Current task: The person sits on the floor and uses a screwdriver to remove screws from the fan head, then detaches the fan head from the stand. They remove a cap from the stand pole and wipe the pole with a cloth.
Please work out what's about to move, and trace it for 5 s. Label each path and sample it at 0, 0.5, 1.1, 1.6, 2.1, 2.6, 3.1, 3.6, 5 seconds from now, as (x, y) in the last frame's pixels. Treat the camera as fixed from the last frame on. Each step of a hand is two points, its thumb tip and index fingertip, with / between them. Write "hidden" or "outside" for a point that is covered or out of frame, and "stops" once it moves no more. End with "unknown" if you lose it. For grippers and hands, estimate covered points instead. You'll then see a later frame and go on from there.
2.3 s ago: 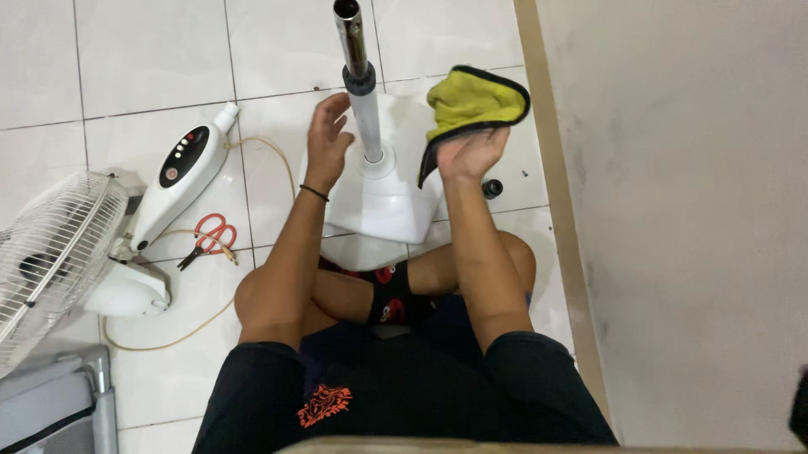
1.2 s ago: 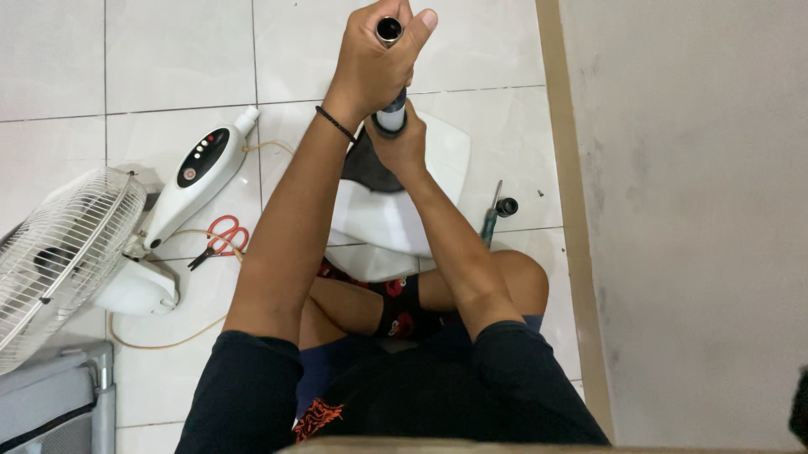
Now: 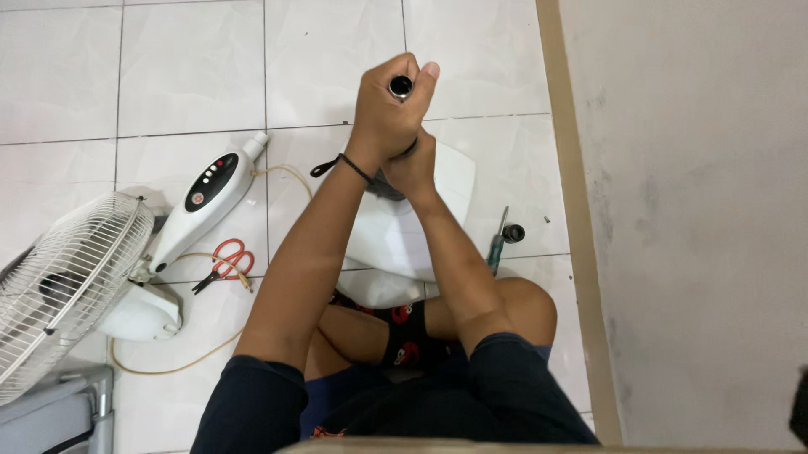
yellow and gray cloth: (389, 184) (380, 199) (415, 216) (389, 173) (400, 149) (406, 176) (394, 164) (392, 165) (414, 172)
left hand: (437, 71)/(406, 103) (439, 70)/(405, 99) (331, 145)/(333, 118) (405, 142)/(396, 104) (404, 130)/(407, 89) (395, 133)/(397, 93) (392, 132)/(398, 98) (393, 132)/(399, 101) (359, 180)/(355, 137)
right hand: (378, 149)/(390, 139) (374, 158)/(387, 147) (447, 201)/(432, 187) (396, 176)/(398, 155) (384, 152)/(404, 128) (382, 187)/(400, 163) (395, 165)/(391, 140) (391, 160)/(386, 134) (374, 193)/(395, 171)

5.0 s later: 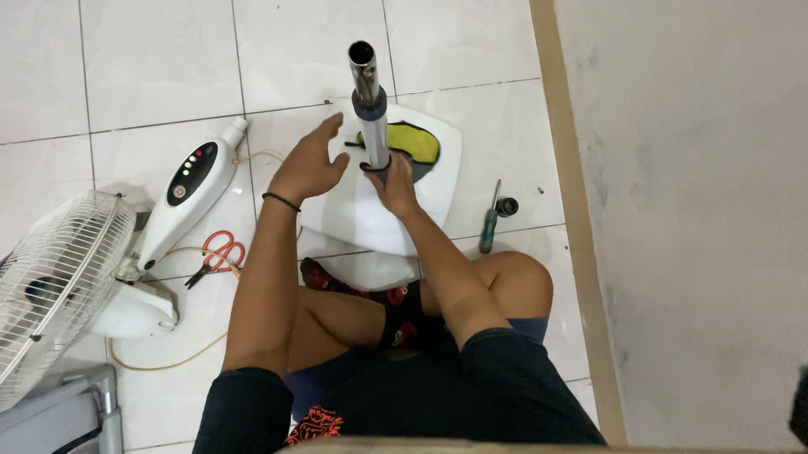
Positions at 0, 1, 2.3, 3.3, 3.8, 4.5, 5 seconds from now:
yellow and gray cloth: (404, 148) (470, 168) (435, 179) (445, 169) (397, 215) (370, 218) (427, 177)
white fan stand with metal pole: (377, 151) (377, 156) (370, 162) (374, 133) (372, 129) (361, 140) (358, 141)
left hand: (347, 158)/(339, 114) (395, 124)/(385, 120) (388, 130)/(379, 122) (392, 86)/(379, 74) (384, 75)/(376, 84) (379, 109)/(372, 113) (371, 90)/(361, 95)
right hand: (365, 172)/(384, 147) (429, 166)/(438, 141) (410, 197)/(407, 168) (416, 163)/(430, 136) (352, 242)/(345, 218) (319, 239)/(313, 214) (403, 175)/(408, 149)

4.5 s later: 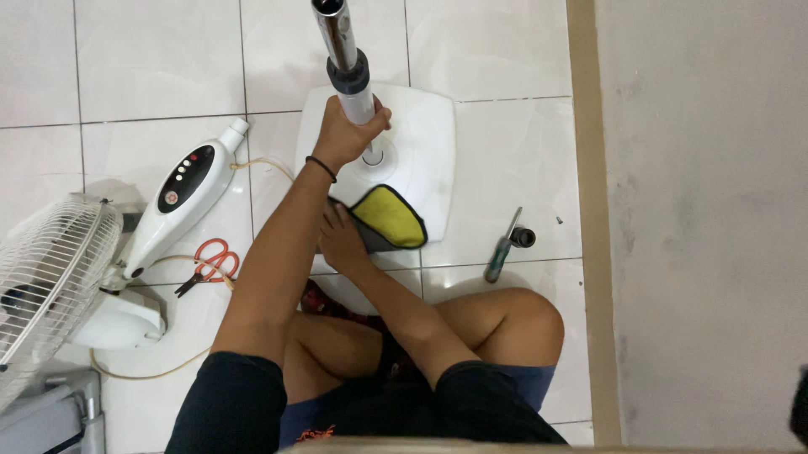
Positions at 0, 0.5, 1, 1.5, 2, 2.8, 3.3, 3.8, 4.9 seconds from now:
yellow and gray cloth: (375, 221) (439, 183) (382, 234) (467, 185) (383, 212) (476, 174) (406, 225) (404, 206) (418, 223)
white fan stand with metal pole: (369, 139) (362, 145) (368, 159) (375, 153) (376, 142) (382, 147) (370, 167) (332, 156) (350, 151)
left hand: (390, 115)/(381, 117) (381, 95)/(369, 98) (394, 100)/(379, 105) (393, 94)/(380, 100) (390, 85)/(379, 94) (392, 89)/(379, 95) (365, 90)/(350, 95) (339, 88)/(332, 90) (353, 81)/(339, 91)
right hand: (319, 241)/(314, 215) (413, 179)/(420, 150) (337, 254)/(328, 227) (436, 169)/(450, 145) (319, 229)/(311, 203) (457, 162)/(466, 138) (363, 231)/(357, 206) (371, 207)/(379, 177) (388, 217)/(400, 192)

